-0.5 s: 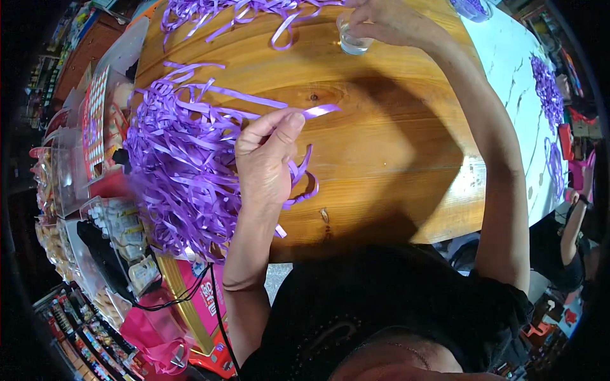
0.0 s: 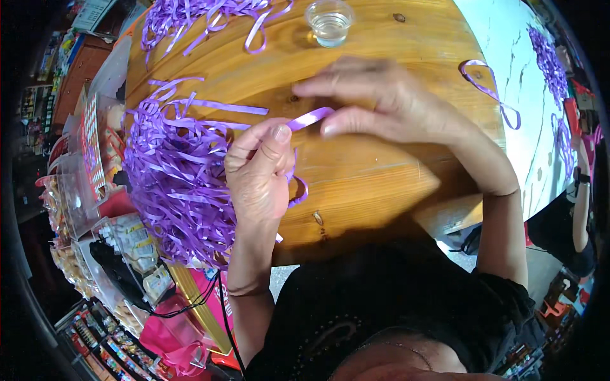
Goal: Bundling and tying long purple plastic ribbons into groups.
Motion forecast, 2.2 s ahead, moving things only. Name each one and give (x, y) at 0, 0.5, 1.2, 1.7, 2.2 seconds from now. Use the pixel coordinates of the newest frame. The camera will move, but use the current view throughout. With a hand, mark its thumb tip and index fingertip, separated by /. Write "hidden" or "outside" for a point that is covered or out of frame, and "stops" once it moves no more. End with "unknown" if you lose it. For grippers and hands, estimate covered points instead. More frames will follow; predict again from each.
long purple ribbon: (305, 120) (311, 118) (328, 112) (326, 111) (333, 107)
left hand: (279, 129)/(284, 121) (297, 117)/(282, 97) (314, 113)/(314, 114) (319, 122)/(314, 113) (333, 112)/(325, 102)
right hand: (331, 123)/(312, 92) (346, 122)/(331, 108) (355, 118)/(338, 93) (359, 111)/(349, 97) (354, 119)/(337, 106)

